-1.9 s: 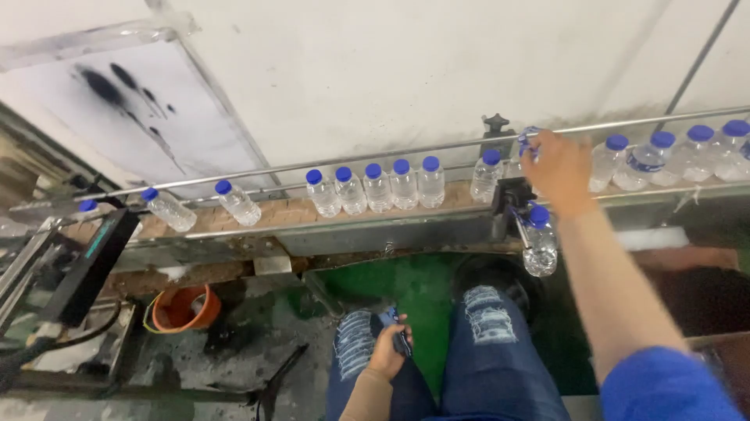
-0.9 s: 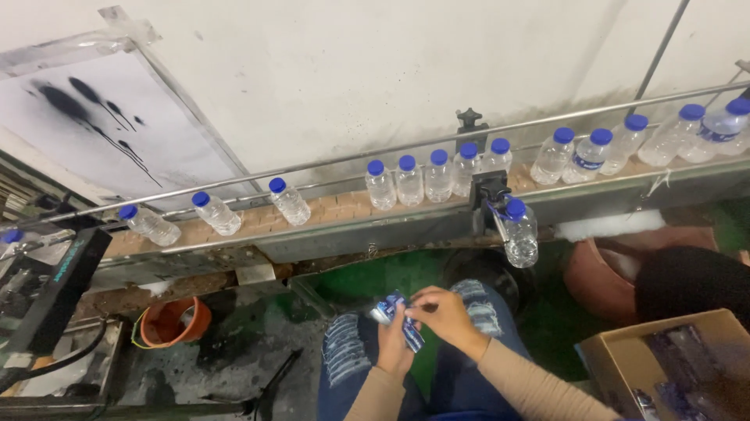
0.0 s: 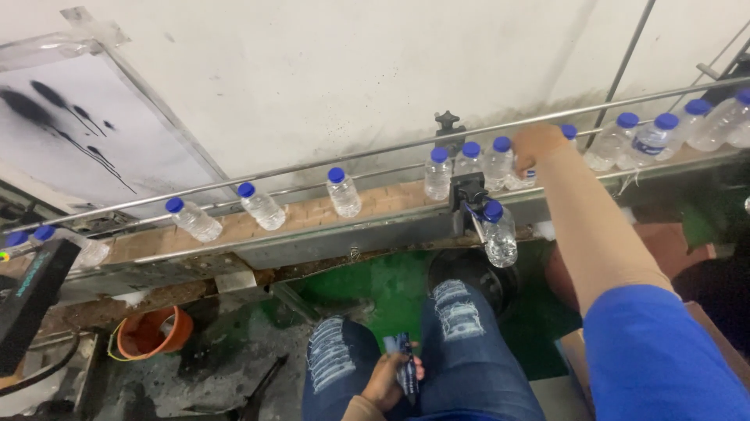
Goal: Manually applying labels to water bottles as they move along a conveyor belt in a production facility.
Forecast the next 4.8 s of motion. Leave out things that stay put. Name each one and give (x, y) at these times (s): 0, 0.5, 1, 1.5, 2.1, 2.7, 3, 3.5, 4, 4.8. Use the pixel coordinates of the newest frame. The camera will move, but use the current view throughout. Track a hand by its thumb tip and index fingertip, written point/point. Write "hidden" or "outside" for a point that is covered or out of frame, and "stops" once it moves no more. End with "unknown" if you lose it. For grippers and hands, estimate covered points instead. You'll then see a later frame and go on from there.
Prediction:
bundle of blue sleeve labels: (403, 363) (396, 350) (396, 362) (401, 358) (374, 353) (391, 351) (385, 347) (365, 349) (374, 358) (379, 352)
blue sleeve label: (527, 173) (614, 152) (614, 152) (614, 152) hidden hidden hidden hidden hidden hidden
blue sleeve label: hidden hidden (538, 132) (559, 166) (621, 156) (621, 156) hidden hidden hidden hidden
blue sleeve label: hidden hidden hidden hidden hidden (382, 182) (390, 188) (411, 203) stops
blue sleeve label: hidden hidden hidden hidden hidden hidden hidden (285, 344) (298, 179) (395, 177)
left hand: (408, 357)/(416, 345) (403, 335)/(399, 329) (397, 351)/(406, 342) (412, 351)/(412, 348) (379, 338)/(379, 336) (394, 344)/(397, 333) (394, 339)/(397, 336) (354, 332)/(363, 331) (369, 333)/(379, 342) (382, 351)/(386, 335)
right hand: (522, 176)/(525, 167) (404, 337)/(409, 338) (525, 138)/(529, 141) (549, 171)/(552, 146) (381, 344)/(386, 347) (410, 181)/(401, 169) (423, 196)/(412, 151) (338, 311)/(336, 316) (345, 163)/(347, 168) (427, 182)/(425, 164)

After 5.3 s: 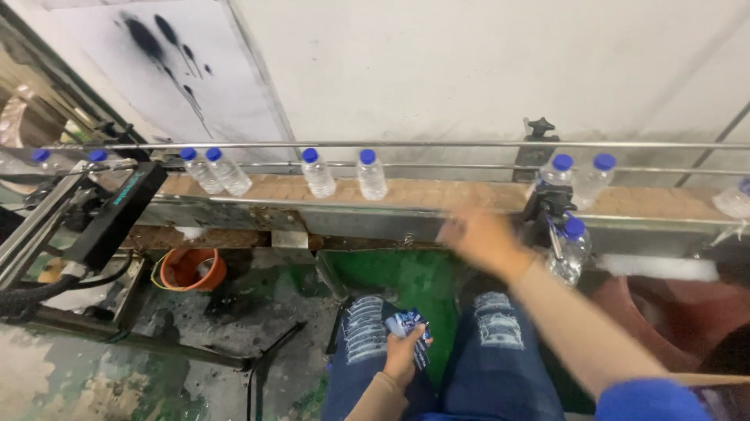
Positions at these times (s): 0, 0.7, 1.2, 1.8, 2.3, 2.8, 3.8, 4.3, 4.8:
blue sleeve label: hidden (391, 325) (400, 163) (454, 171) (549, 171) (737, 172) (737, 172) (737, 172) hidden
blue sleeve label: hidden hidden hidden hidden hidden hidden (419, 145) (460, 183) (596, 194)
left hand: (423, 325)/(420, 324) (413, 308)/(415, 308) (427, 328)/(429, 319) (432, 325)/(429, 325) (423, 321)/(423, 322) (420, 320)/(424, 322) (424, 335)/(429, 327) (431, 332)/(432, 330) (427, 319)/(426, 317)
right hand: (439, 234)/(438, 218) (411, 303)/(407, 309) (418, 155)/(422, 154) (457, 187)/(457, 160) (467, 183)/(482, 153) (428, 325)/(433, 327) (388, 159)/(388, 164) (436, 196)/(443, 178) (422, 322)/(427, 316)

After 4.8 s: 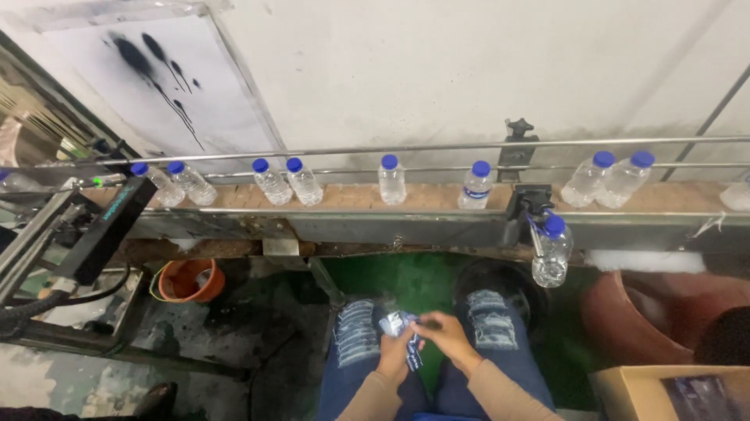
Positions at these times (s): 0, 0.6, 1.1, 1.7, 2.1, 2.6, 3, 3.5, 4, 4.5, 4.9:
blue sleeve label: hidden (382, 226) (371, 175) (441, 198) (441, 198) (441, 198) (441, 198) (441, 198) (441, 198) (441, 198) hidden
blue sleeve label: hidden hidden hidden hidden hidden (302, 211) (330, 170) (384, 196) (500, 188) stops
left hand: (417, 322)/(417, 320) (415, 322)/(422, 338) (414, 333)/(424, 330) (412, 325)/(412, 322) (404, 319)/(408, 318) (407, 319)/(409, 328) (405, 322)/(406, 332) (408, 333)/(414, 324) (410, 323)/(410, 323) (412, 322)/(414, 323) (412, 321)/(417, 321)
right hand: (411, 325)/(416, 319) (387, 212)/(386, 219) (383, 179)/(369, 157) (403, 208)/(403, 196) (404, 327)/(408, 327) (357, 199)/(361, 190) (367, 176)/(358, 147) (407, 203)/(397, 155) (414, 344)/(418, 348) (422, 327)/(412, 330) (422, 329)/(415, 329)

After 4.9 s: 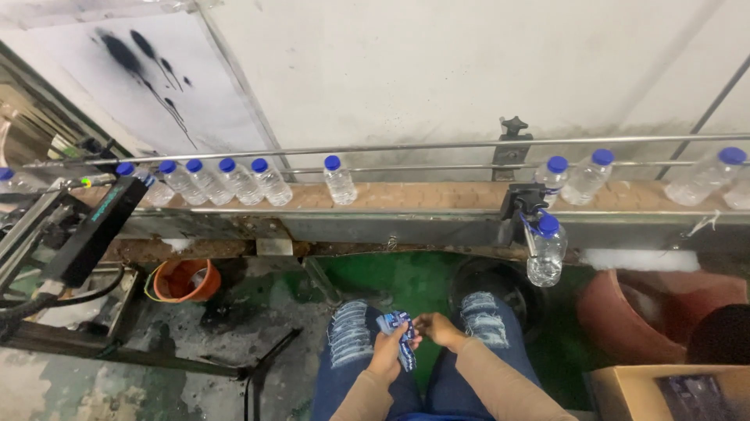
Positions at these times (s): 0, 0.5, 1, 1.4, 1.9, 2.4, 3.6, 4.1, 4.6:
bundle of blue sleeve labels: (398, 334) (400, 333) (399, 334) (396, 336) (399, 339) (400, 339) (415, 347) (412, 335) (407, 324)
blue sleeve label: hidden hidden hidden (348, 247) (363, 180) (421, 191) (543, 194) stops
left hand: (407, 322)/(412, 322) (408, 319)/(412, 321) (404, 316)/(410, 320) (403, 316)/(406, 324) (402, 317)/(408, 329) (405, 316)/(409, 329) (424, 345)/(432, 342) (418, 335)/(423, 330) (422, 324)/(421, 322)
right hand: (418, 330)/(410, 329) (413, 311)/(410, 324) (405, 326)/(409, 326) (378, 224)/(376, 232) (393, 180)/(377, 170) (435, 193)/(424, 171) (409, 368)/(395, 317) (424, 309)/(425, 288) (414, 328)/(417, 319)

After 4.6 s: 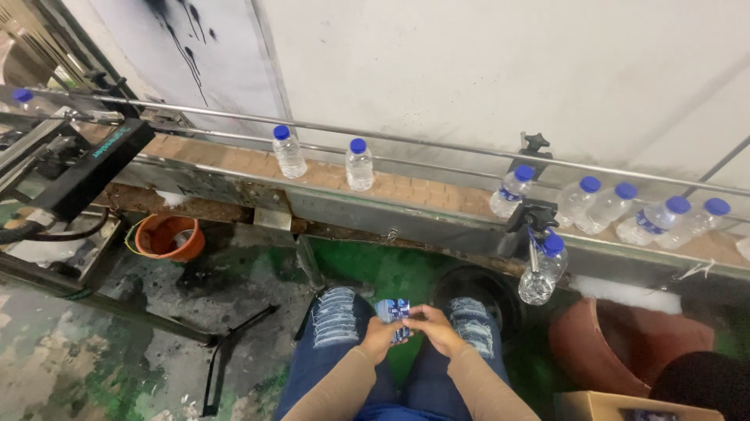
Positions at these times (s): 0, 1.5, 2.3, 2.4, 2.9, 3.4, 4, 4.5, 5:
blue sleeve label: hidden (407, 172) (492, 188) (492, 188) (492, 188) (492, 188) (492, 188) hidden hidden
left hand: (409, 319)/(408, 317) (403, 312)/(400, 316) (397, 306)/(398, 313) (388, 302)/(392, 309) (402, 311)/(402, 323) (399, 317)/(405, 320) (411, 322)/(410, 322) stops
right hand: (402, 322)/(405, 313) (411, 179)/(403, 165) (441, 213)/(435, 219) (419, 269)/(417, 271) (396, 338)/(396, 344) (400, 330)/(402, 338) (404, 327)/(405, 337) (407, 320)/(407, 334) (409, 323)/(410, 334)

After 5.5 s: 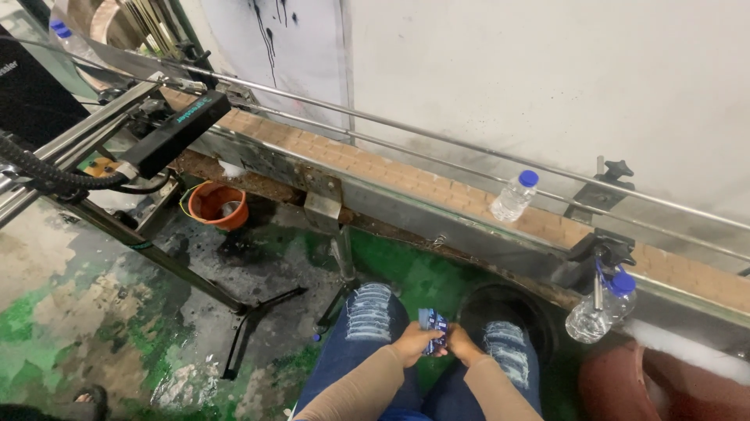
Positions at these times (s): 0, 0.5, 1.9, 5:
right hand: (438, 329)/(435, 341) (435, 329)/(441, 343) (441, 334)/(436, 339) (427, 327)/(426, 320)

